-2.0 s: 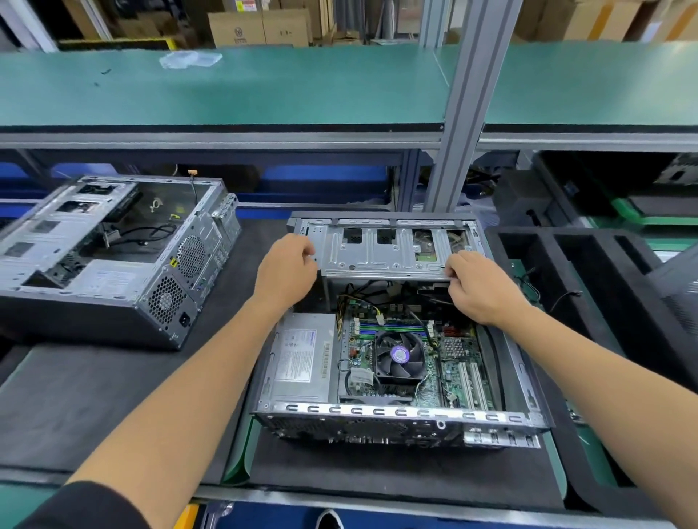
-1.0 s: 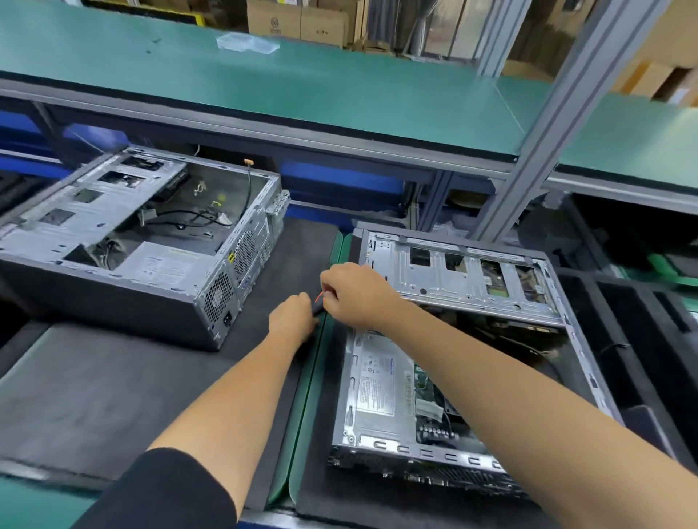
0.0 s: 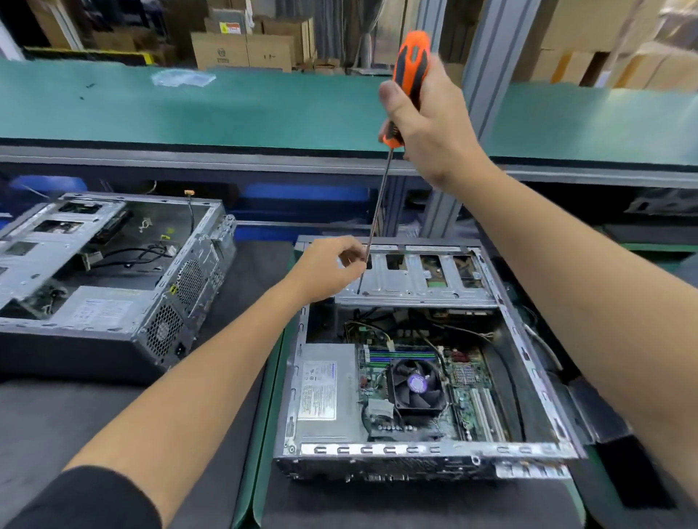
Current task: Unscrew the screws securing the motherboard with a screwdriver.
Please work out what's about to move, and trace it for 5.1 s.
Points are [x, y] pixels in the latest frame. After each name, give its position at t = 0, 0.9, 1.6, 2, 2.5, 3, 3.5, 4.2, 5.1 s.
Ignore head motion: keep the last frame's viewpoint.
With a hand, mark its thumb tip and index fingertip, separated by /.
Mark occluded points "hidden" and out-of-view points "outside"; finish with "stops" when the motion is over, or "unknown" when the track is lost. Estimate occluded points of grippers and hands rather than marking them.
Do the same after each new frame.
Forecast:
orange and black long screwdriver: [395, 133] [373, 225] [373, 239] [380, 232] [381, 234] [378, 231] [376, 232] [374, 233] [380, 237]
left hand: [361, 260]/[365, 260] [375, 314]/[358, 325] [343, 340]/[348, 343] [338, 350]/[351, 333] [343, 339]/[342, 342] [339, 339]/[341, 342] [341, 337]/[344, 340] [346, 345]/[345, 341] [361, 346]/[350, 344]
right hand: [386, 80]/[397, 85] [358, 209]/[372, 200] [354, 227]/[372, 212] [364, 218]/[385, 205] [365, 219]/[384, 209] [367, 213]/[382, 201] [363, 215]/[379, 203] [356, 222]/[368, 189] [370, 208]/[382, 216]

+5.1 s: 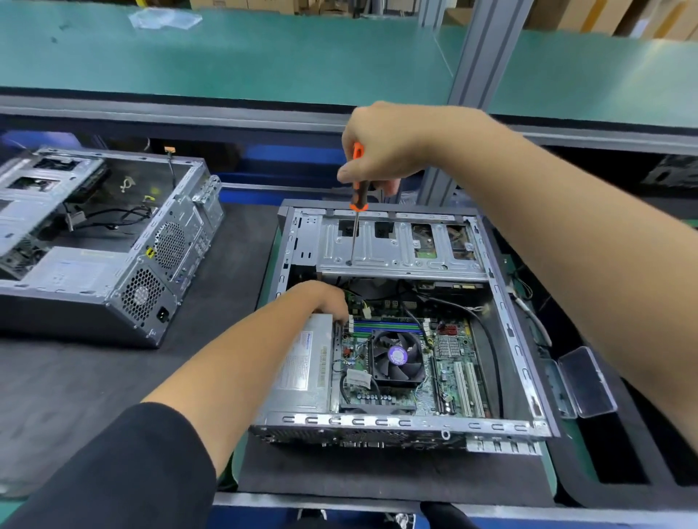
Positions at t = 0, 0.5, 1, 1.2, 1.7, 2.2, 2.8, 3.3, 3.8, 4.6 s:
orange and black long screwdriver: [359, 201] [361, 198] [361, 196] [361, 196] [353, 195] [358, 187] [356, 193] [354, 188] [349, 186] [358, 187]
left hand: [344, 315]/[334, 313] [340, 311]/[344, 318] [339, 310]/[343, 314] [344, 307]/[344, 314] [364, 215]/[366, 189] [373, 197]/[363, 198] [359, 201]/[384, 196] [375, 203]/[360, 199] [345, 191]/[360, 193] [373, 213]/[366, 198]
right hand: [346, 168]/[361, 177] [337, 170]/[366, 170] [347, 170]/[363, 171] [335, 159]/[370, 167] [341, 169]/[350, 176] [334, 150]/[365, 163] [364, 183]/[343, 180] [373, 171]/[349, 172] [349, 168]/[346, 162] [333, 176]/[344, 170]

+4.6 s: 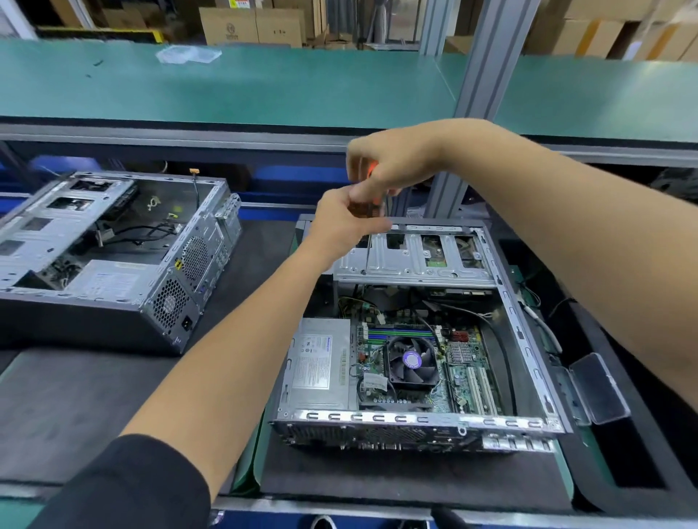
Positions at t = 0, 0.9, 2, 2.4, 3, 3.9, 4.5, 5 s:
left hand: [387, 224]/[381, 210] [398, 208]/[387, 218] [375, 209]/[390, 206] [395, 211]/[382, 220] [377, 215]/[378, 211] [372, 234]/[386, 228] [370, 241]/[365, 249] [362, 251]/[373, 254]
right hand: [352, 191]/[361, 186] [350, 166]/[383, 173] [368, 191]/[366, 190] [351, 171]/[387, 177] [346, 162]/[390, 178] [371, 185]/[364, 180] [334, 164]/[387, 182] [378, 195]/[358, 191]

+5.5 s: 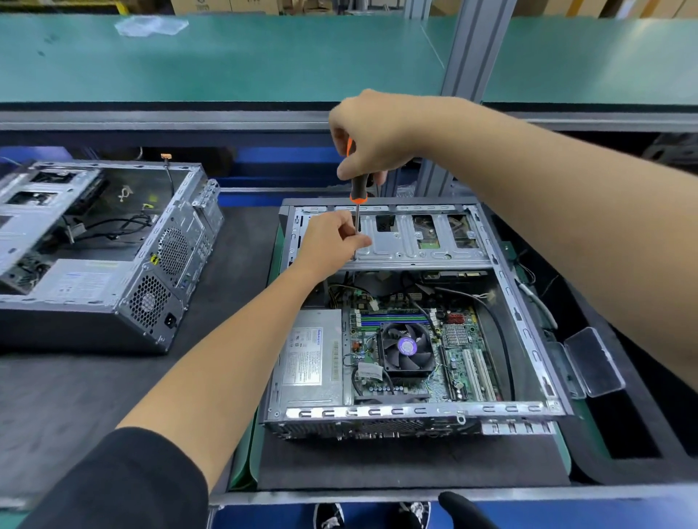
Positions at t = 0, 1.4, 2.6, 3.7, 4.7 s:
orange and black long screwdriver: [358, 193] [355, 176] [363, 106] [362, 94] [381, 55]
left hand: [368, 239]/[348, 240] [359, 228]/[360, 234] [358, 224]/[358, 224] [355, 248]/[357, 251] [351, 244]/[351, 252]
right hand: [343, 166]/[349, 156] [331, 146]/[352, 116] [349, 52]/[374, 47] [348, 27]/[373, 20] outside

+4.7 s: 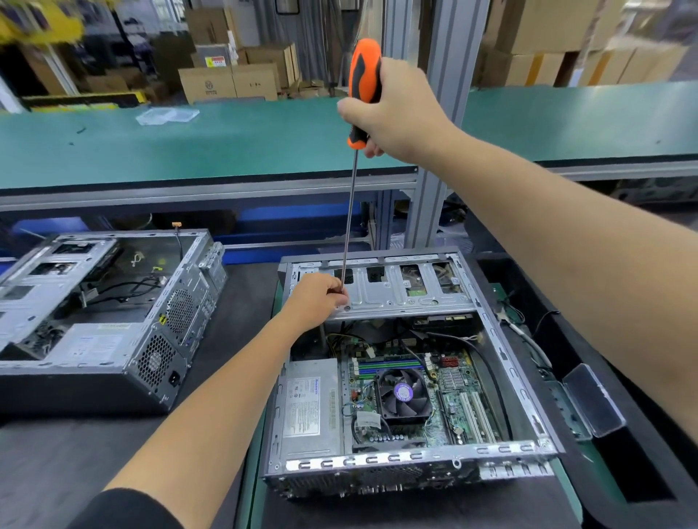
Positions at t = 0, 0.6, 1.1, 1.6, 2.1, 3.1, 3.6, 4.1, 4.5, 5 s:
orange and black long screwdriver: [357, 144] [404, 135] [651, 127] [637, 229] [652, 176] [363, 187] [352, 229] [384, 249] [403, 239] [392, 254]
left hand: [344, 296]/[345, 303] [373, 292]/[371, 298] [566, 297]/[553, 302] [592, 370]/[587, 370] [593, 318]/[584, 327] [373, 328]/[367, 336] [360, 347]/[349, 361] [381, 353]/[372, 359] [401, 339]/[388, 344] [368, 356]/[361, 360]
right hand: [345, 97]/[362, 92] [401, 80]/[427, 78] outside [676, 192]/[697, 191] [687, 129]/outside [347, 146]/[368, 140] [331, 189]/[354, 178] [380, 216]/[391, 205] [405, 202]/[414, 200] [379, 221]/[387, 220]

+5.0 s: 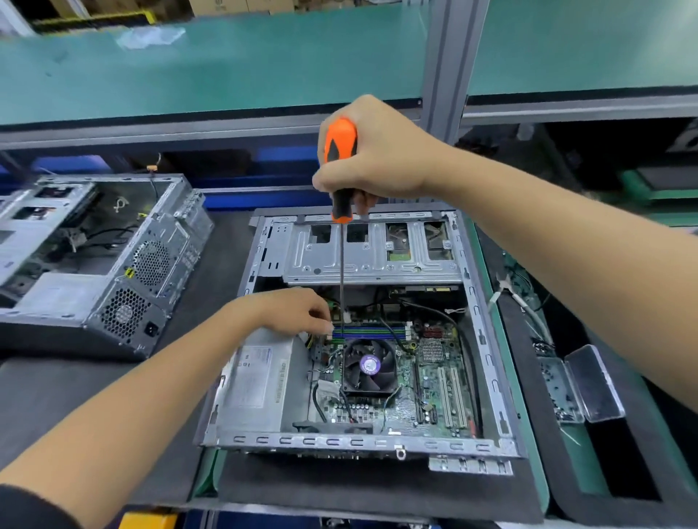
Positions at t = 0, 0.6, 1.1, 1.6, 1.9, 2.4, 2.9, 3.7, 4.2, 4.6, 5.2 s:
orange and black long screwdriver: [342, 218] [310, 244] [308, 241] [306, 244] [305, 244] [307, 245] [305, 247] [299, 246] [304, 252] [299, 246] [301, 246]
left hand: [333, 326]/[328, 328] [318, 319]/[317, 320] [322, 310]/[322, 318] stops
right hand: [324, 175]/[339, 173] [275, 212]/[290, 206] [273, 206]/[286, 201] [272, 213]/[285, 205] [272, 212]/[285, 205] [270, 213]/[285, 207] [271, 217]/[284, 210] [229, 194]/[285, 209] [285, 226]/[271, 235] [253, 220]/[267, 215] [259, 218]/[268, 218]

